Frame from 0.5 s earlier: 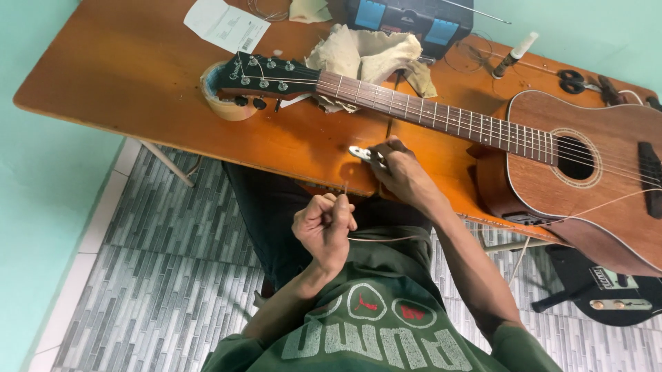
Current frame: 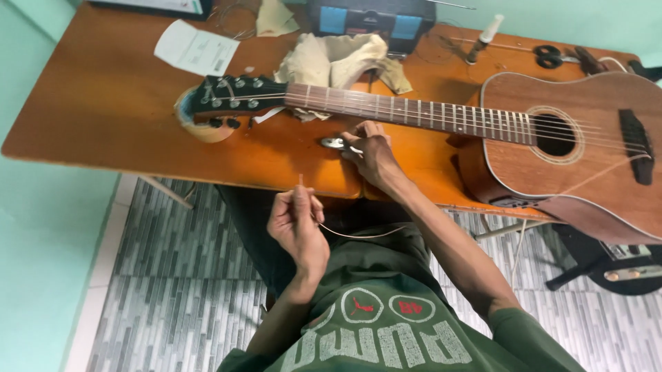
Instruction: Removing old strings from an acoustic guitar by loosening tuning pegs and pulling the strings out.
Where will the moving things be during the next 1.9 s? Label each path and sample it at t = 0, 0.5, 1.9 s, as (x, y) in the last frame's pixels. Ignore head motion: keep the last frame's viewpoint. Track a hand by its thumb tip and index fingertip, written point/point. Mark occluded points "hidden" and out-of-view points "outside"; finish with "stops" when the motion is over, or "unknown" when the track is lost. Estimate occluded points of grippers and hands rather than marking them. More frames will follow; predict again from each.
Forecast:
metal pliers: (342, 146) (347, 144) (359, 145)
loose bronze guitar string: (374, 237) (369, 222) (327, 168)
left hand: (299, 188)/(312, 195) (281, 176)/(291, 175) (251, 139)/(255, 141)
right hand: (344, 156)/(342, 142) (345, 167)/(344, 150) (411, 129)/(400, 102)

